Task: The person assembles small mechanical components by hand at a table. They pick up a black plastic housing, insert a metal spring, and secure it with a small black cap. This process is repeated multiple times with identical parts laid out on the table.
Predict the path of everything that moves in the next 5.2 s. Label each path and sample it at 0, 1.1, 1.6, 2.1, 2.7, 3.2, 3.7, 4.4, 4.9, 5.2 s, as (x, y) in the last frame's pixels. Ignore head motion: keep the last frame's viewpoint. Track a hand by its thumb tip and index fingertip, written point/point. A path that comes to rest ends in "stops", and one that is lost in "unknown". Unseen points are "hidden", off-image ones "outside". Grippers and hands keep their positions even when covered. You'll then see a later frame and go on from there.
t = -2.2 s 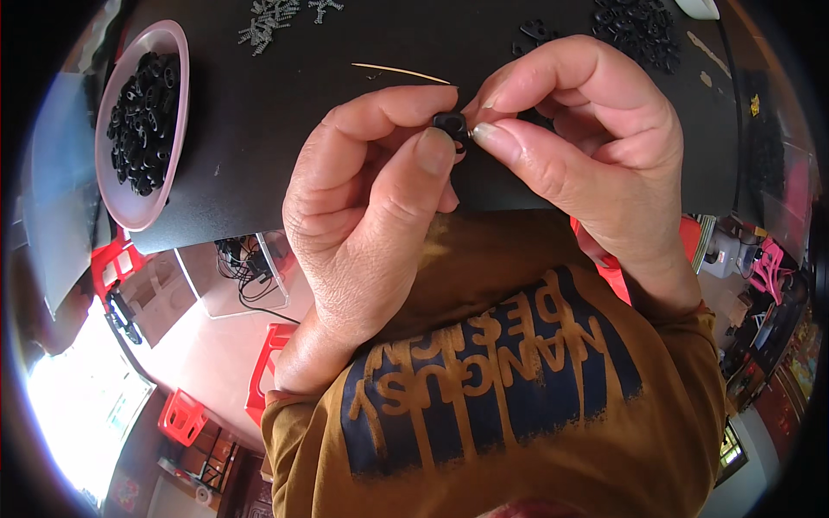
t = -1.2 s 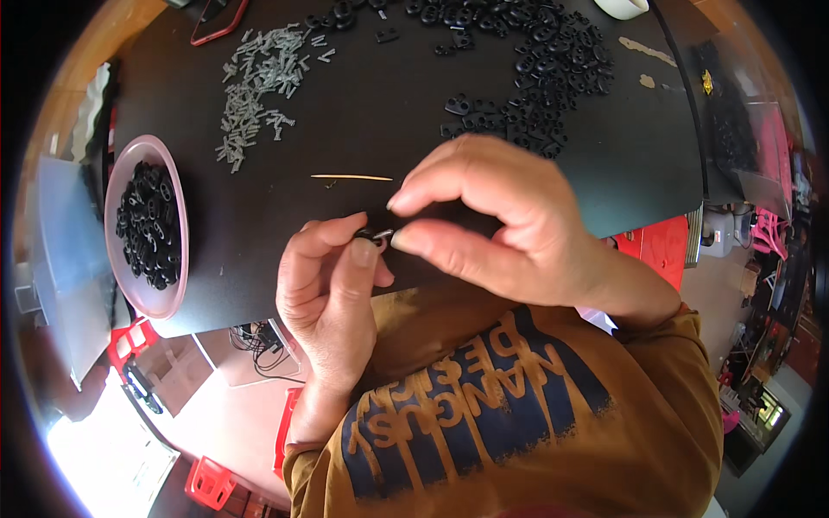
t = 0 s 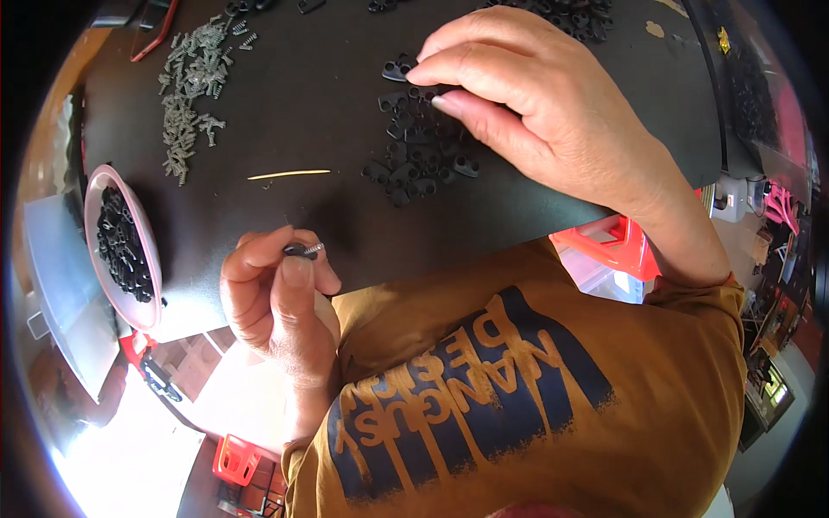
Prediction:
flat black plastic plunger insert: (298, 250) (313, 255) (308, 253) (309, 254) (310, 253) (311, 251) (311, 247) (306, 263) (282, 284) (290, 292)
small metal spring: (315, 249) (330, 251) (326, 251) (328, 251) (329, 251) (329, 248) (330, 244) (333, 265) (299, 281) (307, 287)
oval black plastic housing: hidden hidden hidden hidden hidden hidden outside (354, 78) (326, 242) (323, 239)
left hand: (295, 264)/(286, 236) (306, 263)/(292, 244) (304, 264)/(293, 239) (304, 264)/(292, 241) (305, 260)/(292, 243) (306, 261)/(293, 237) (305, 258)/(295, 236) (289, 292)/(293, 224) (263, 297)/(252, 236) (278, 307)/(263, 265)
right hand: (452, 105)/(433, 78) (354, 112)/(354, 75) outside outside outside outside outside (389, 250)/(350, 232) (352, 223)/(302, 206) (356, 225)/(303, 206)

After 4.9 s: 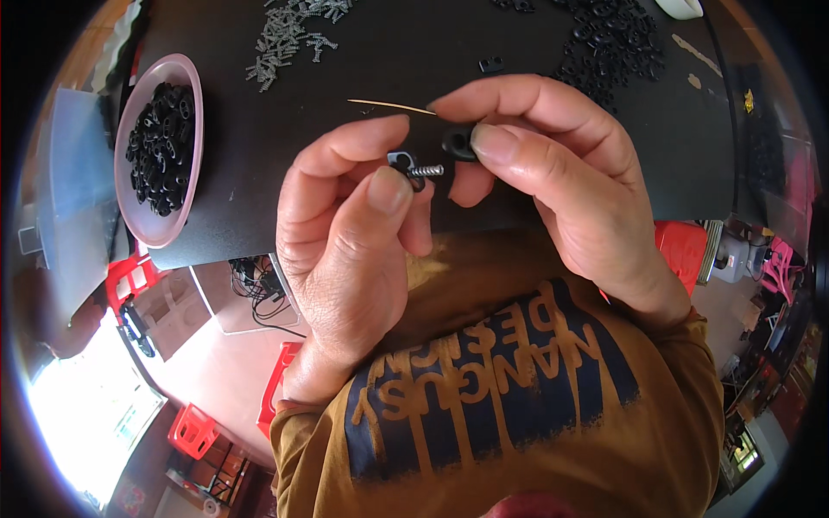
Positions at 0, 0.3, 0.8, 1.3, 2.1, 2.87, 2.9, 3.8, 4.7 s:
flat black plastic plunger insert: (405, 170) (410, 181) (422, 167) (419, 170) (413, 175) (431, 180) (432, 180) (440, 193) (438, 197)
oval black plastic housing: (462, 144) (461, 141) (457, 132) (443, 147) (448, 158) (444, 156) (444, 156) (445, 175) (447, 181)
left hand: (386, 174)/(386, 119) (391, 194)/(388, 148) (403, 176)/(401, 125) (398, 184)/(396, 144) (399, 202)/(384, 160) (420, 218)/(407, 138) (421, 219)/(407, 136) (439, 243)/(425, 169) (432, 212)/(404, 151)
right hand: (503, 128)/(444, 110) (502, 133)/(448, 109) (502, 133)/(458, 106) (487, 156)/(463, 119) (478, 181)/(452, 125) (481, 178)/(444, 123) (481, 178)/(444, 123) (459, 223)/(428, 145) (470, 202)/(430, 155)

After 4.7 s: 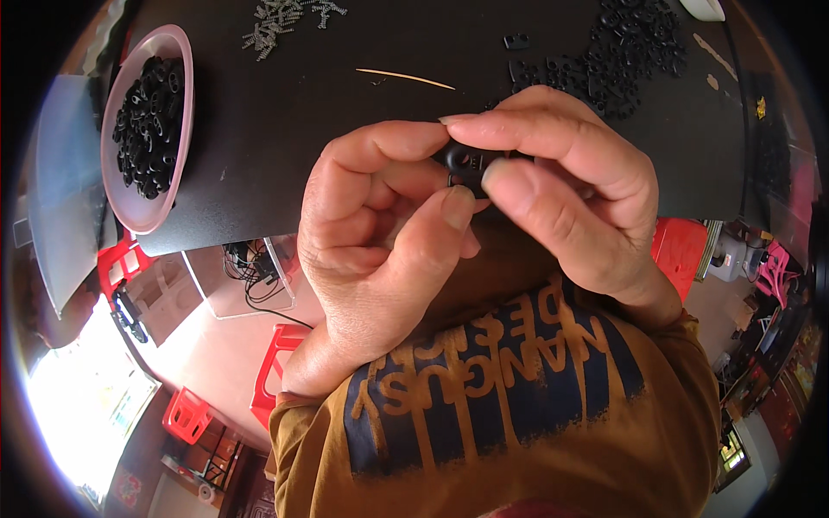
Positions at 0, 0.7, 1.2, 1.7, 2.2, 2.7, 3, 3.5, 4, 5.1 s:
flat black plastic plunger insert: (464, 181) (468, 178) (465, 176) hidden hidden hidden hidden hidden hidden (111, 90)
oval black plastic housing: (474, 163) (473, 152) (471, 160) (457, 170) (488, 174) (627, 135) (627, 143) (622, 157) (619, 165) (108, 75)
left hand: (454, 197)/(423, 127) (462, 226)/(449, 132) (455, 212)/(438, 137) (445, 203)/(426, 136) (454, 199)/(453, 144) (388, 130)/(384, 105) (388, 107)/(389, 83) (374, 94)/(369, 75) (362, 95)/(362, 78) (413, 110)/(400, 84)
right hand: (501, 189)/(460, 132) (487, 221)/(446, 110) (478, 221)/(443, 115) (472, 201)/(438, 132) (492, 206)/(485, 137) (619, 144)/(634, 118) (617, 150)/(639, 120) (612, 163)/(639, 135) (607, 172)/(635, 142) (108, 37)/(110, 64)

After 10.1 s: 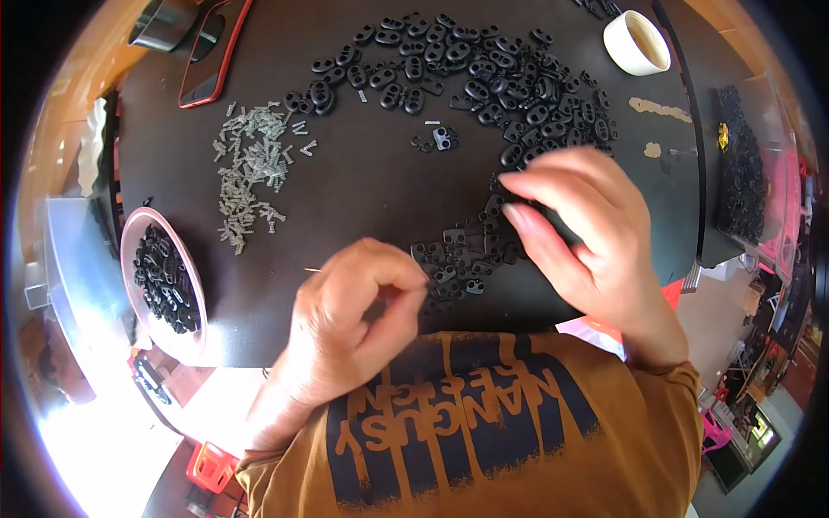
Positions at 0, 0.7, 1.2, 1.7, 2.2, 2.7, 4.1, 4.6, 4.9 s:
flat black plastic plunger insert: hidden (417, 324) (411, 319) (406, 320) (416, 321) (416, 320) hidden (377, 281) (376, 286)
small metal spring: (431, 123) (431, 123) hidden hidden hidden (430, 130) hidden (407, 275) (400, 281)
left hand: (408, 291)/(411, 283) (406, 329)/(408, 313) (407, 321)/(412, 304) (404, 324)/(403, 311) (409, 326)/(411, 312) (410, 326)/(415, 313) (398, 276)/(388, 269) (369, 290)/(369, 249) (371, 295)/(372, 263)
right hand: (522, 209)/(527, 191) (459, 136)/(468, 132) (391, 148)/(397, 140) (456, 80)/(465, 75) (449, 127)/(461, 122) (453, 129)/(462, 125) (411, 273)/(400, 273) (424, 281)/(422, 272) (420, 287)/(416, 279)

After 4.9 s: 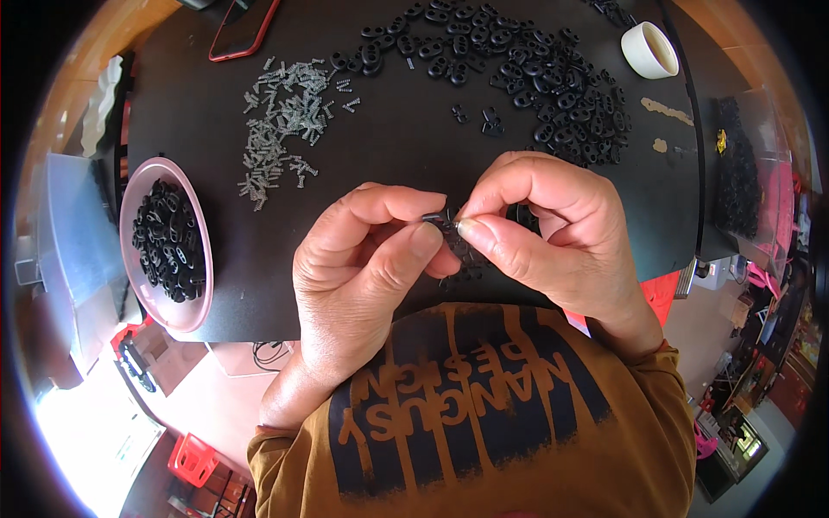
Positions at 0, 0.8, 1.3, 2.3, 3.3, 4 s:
flat black plastic plunger insert: (438, 221) (420, 227) (412, 229) (421, 217) (431, 233) (439, 238)
small metal spring: (456, 223) (437, 227) (429, 229) (444, 215) hidden hidden
oval black plastic housing: (544, 133) (544, 133) (552, 132) (499, 182) (438, 226) (435, 230)
left hand: (425, 236)/(430, 202) (435, 247)/(444, 222) (407, 241)/(411, 219) (403, 217)/(411, 201) (411, 239)/(410, 211) (413, 246)/(422, 221)
right hand: (476, 229)/(473, 221) (472, 243)/(473, 235) (562, 146)/(569, 131) (515, 200)/(488, 139) (472, 242)/(448, 189) (474, 240)/(444, 202)

